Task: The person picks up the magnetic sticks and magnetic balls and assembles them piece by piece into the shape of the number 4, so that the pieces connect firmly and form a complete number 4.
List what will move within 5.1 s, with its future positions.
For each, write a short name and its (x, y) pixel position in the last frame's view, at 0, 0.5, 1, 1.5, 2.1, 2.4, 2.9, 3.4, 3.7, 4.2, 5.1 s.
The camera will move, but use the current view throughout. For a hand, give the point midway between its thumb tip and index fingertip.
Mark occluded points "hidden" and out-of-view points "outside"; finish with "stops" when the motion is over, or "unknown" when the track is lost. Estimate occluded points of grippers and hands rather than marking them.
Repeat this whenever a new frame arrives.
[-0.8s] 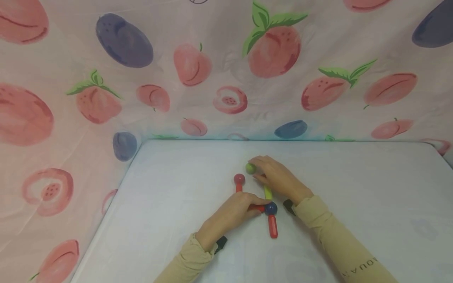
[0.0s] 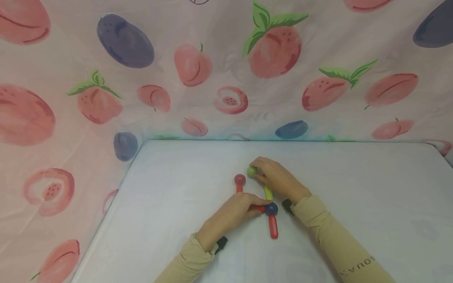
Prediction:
green magnetic ball: (252, 171) (252, 171) (254, 170) (258, 170) (268, 173) (271, 176) (278, 183) (286, 188) (288, 191) (291, 198) (292, 213)
left hand: (268, 209) (268, 209) (268, 208) (268, 207) (269, 206) (269, 206) (272, 208) (274, 214) (275, 216) stops
right hand: (253, 173) (253, 173) (255, 172) (260, 172) (269, 176) (273, 180) (280, 186) (287, 190) (290, 194) (292, 200) (292, 216)

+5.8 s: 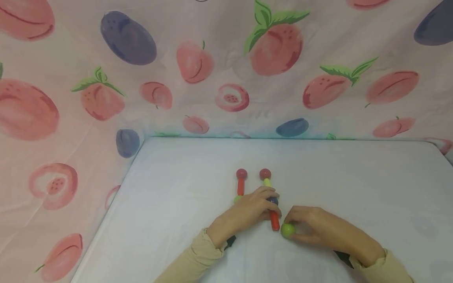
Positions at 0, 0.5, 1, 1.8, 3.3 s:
green magnetic ball: (288, 230) (284, 237) (281, 238) stops
right hand: (287, 233) (283, 240) (280, 241) (277, 240) unknown

